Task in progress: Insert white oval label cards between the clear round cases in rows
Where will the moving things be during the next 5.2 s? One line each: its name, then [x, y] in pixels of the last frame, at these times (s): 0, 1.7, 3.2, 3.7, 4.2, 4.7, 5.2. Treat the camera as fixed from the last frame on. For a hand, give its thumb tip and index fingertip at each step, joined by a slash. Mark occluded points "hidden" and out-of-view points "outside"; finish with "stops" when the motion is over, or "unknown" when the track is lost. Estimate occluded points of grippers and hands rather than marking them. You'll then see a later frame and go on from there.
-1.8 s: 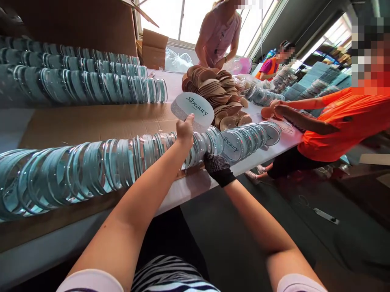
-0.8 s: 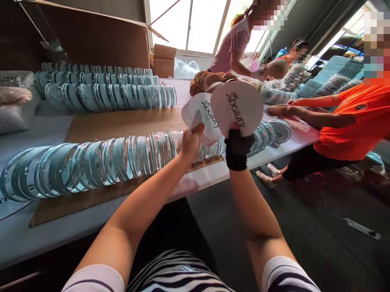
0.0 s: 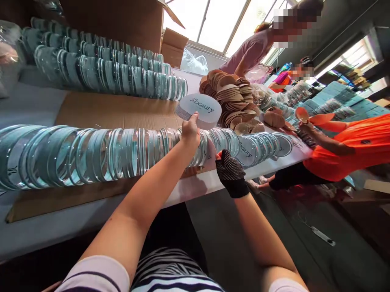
stack of white oval label cards: [199, 109] [195, 119] [179, 106] [180, 109] [169, 115] [164, 104] [157, 103]
white oval label card: hidden hidden hidden hidden [190, 114] [194, 174] [180, 153]
left hand: [195, 112]/[192, 107] [189, 122]/[189, 118] [174, 108]/[170, 102] [177, 110]/[175, 105] [180, 128]/[181, 128] [156, 102]/[153, 95] [153, 106]/[148, 101]

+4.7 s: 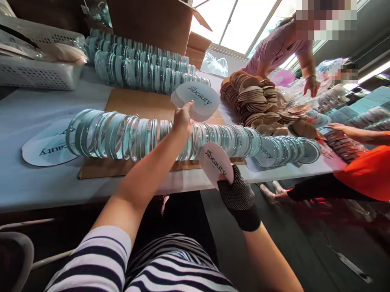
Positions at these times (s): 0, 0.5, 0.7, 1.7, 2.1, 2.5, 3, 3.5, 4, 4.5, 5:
stack of white oval label cards: [196, 100] [190, 99] [191, 99] [185, 109] [171, 83] [170, 95] [171, 97] [168, 94] [173, 95] [183, 115] [153, 87]
white oval label card: [216, 165] [204, 145] hidden hidden hidden hidden hidden hidden hidden hidden hidden
white oval label card: hidden hidden hidden [205, 109] [213, 154] [200, 157] [189, 150] hidden hidden hidden hidden
white oval label card: hidden hidden hidden hidden hidden hidden hidden hidden hidden [200, 117] [226, 127]
left hand: [191, 97]/[187, 92] [186, 101]/[182, 97] [186, 101]/[183, 98] [198, 120]/[198, 122] [168, 86]/[164, 84] [167, 96]/[165, 94] [167, 96]/[166, 95] [163, 95]/[167, 95] [174, 95]/[174, 96] [189, 122]/[185, 119] [154, 95]/[151, 89]
right hand: [221, 173]/[225, 162] [208, 149]/[209, 151] [204, 150]/[203, 151] [211, 127]/[215, 112] [215, 164]/[216, 158] [200, 167]/[198, 154] [195, 144]/[198, 146] [187, 146]/[187, 149] [184, 140]/[191, 147] [219, 127]/[226, 107] [221, 144]/[222, 141]

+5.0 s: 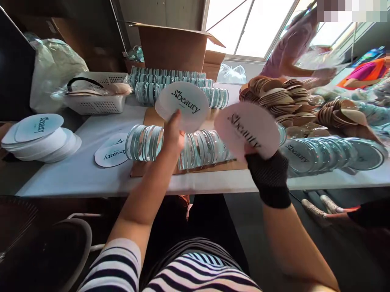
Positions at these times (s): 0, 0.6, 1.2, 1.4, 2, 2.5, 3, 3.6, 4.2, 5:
stack of white oval label cards: [182, 105] [185, 109] [185, 110] [185, 109] [187, 109] [184, 107] [171, 109] [178, 113] [179, 111] [165, 116]
white oval label card: [246, 131] [203, 144] hidden hidden hidden hidden hidden hidden hidden hidden
white oval label card: hidden hidden hidden hidden hidden hidden [216, 109] [191, 150] hidden hidden
left hand: [183, 111]/[181, 107] [182, 111]/[179, 106] [180, 109]/[179, 106] [180, 110]/[179, 106] [181, 110]/[179, 104] [183, 110]/[180, 104] [175, 114]/[171, 109] [177, 114]/[175, 110] [174, 110]/[174, 105] [179, 122]/[176, 120]
right hand: [243, 147]/[244, 145] [206, 153]/[209, 147] [210, 152]/[210, 153] [208, 158]/[207, 159] [194, 140]/[201, 153] [213, 113]/[217, 110] [211, 132]/[214, 126] [192, 158]/[197, 151] [192, 157]/[192, 158] [187, 139]/[191, 116]

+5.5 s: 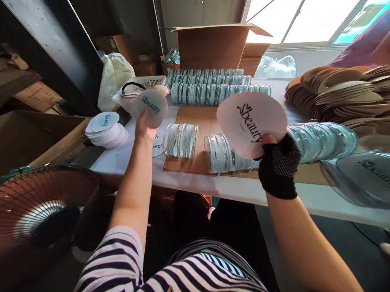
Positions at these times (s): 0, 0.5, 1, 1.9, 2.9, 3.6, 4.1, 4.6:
stack of white oval label cards: [149, 108] [167, 111] [189, 116] [189, 121] [187, 119] [181, 110] [163, 111] [172, 119]
white oval label card: [252, 123] [223, 165] [218, 169] [209, 164] hidden hidden hidden hidden
white oval label card: hidden hidden hidden hidden hidden [188, 111] [191, 107] [193, 176]
left hand: [149, 109]/[150, 104] [167, 111]/[167, 105] [185, 114]/[187, 110] [186, 119]/[188, 114] [186, 116]/[186, 111] [186, 113]/[182, 108] [172, 111]/[171, 106] [170, 119]/[169, 114]
right hand: [267, 135]/[263, 136] [232, 167]/[229, 149] [224, 170]/[223, 151] [216, 163]/[220, 160] [201, 167]/[201, 165] [198, 129]/[205, 105] [204, 125]/[203, 113] [198, 181]/[197, 162]

